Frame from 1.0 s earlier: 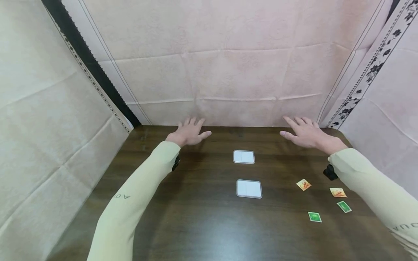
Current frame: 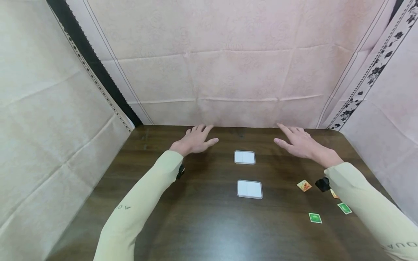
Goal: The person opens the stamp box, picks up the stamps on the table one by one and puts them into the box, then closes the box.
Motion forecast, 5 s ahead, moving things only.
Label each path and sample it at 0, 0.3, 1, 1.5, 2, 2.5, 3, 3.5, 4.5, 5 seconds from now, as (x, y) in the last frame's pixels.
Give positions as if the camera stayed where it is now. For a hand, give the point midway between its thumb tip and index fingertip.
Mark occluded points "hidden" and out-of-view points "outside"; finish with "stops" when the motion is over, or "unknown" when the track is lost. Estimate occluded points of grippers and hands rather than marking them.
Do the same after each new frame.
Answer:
right hand: (275, 131) (273, 135) (270, 145) (267, 151) (263, 157) (261, 164) (258, 172) (255, 176) (253, 187) (252, 190)

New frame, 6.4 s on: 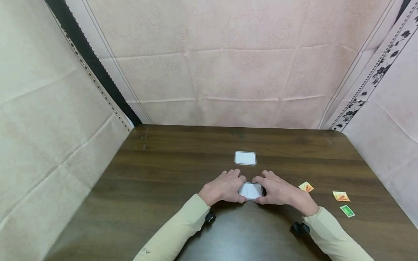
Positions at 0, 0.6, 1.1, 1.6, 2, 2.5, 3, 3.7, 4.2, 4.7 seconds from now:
clear plastic stamp box lid: (251, 191) (251, 191) (251, 191) (251, 190) (252, 185) (251, 179) (250, 174) stops
left hand: (242, 193) (242, 193) (243, 192) (244, 190) (244, 185) (244, 181) (243, 176) stops
right hand: (252, 193) (252, 193) (253, 193) (253, 191) (255, 186) (254, 181) (253, 177) stops

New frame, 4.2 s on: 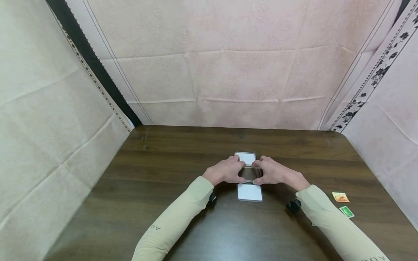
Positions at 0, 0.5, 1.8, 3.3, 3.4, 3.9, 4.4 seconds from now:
left hand: (244, 175) (243, 175) (241, 170) (240, 157) stops
right hand: (251, 175) (251, 175) (255, 171) (252, 158) stops

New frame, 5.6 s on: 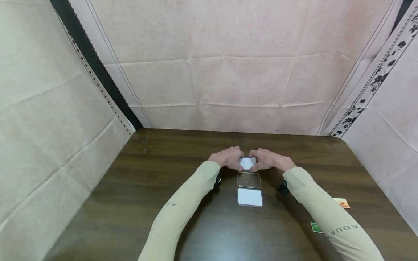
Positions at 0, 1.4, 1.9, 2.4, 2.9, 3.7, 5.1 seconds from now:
clear plastic stamp box lid: (247, 164) (248, 161) (248, 154) (247, 150) stops
left hand: (241, 165) (243, 160) (243, 156) (242, 151) (242, 151) (242, 152) (239, 149)
right hand: (248, 164) (250, 161) (250, 156) (249, 152) (249, 151) (250, 151) (254, 149)

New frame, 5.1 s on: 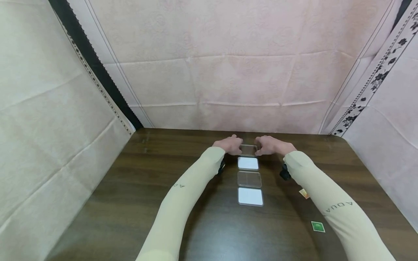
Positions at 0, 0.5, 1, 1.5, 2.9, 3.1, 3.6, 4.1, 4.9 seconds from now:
left hand: (239, 148) (238, 148) (239, 150) (241, 151) (242, 167) (242, 170) (239, 179) (240, 189) (240, 196)
right hand: (254, 149) (258, 148) (258, 152) (261, 156) (287, 184) (291, 189) (304, 200) (308, 199) (304, 195)

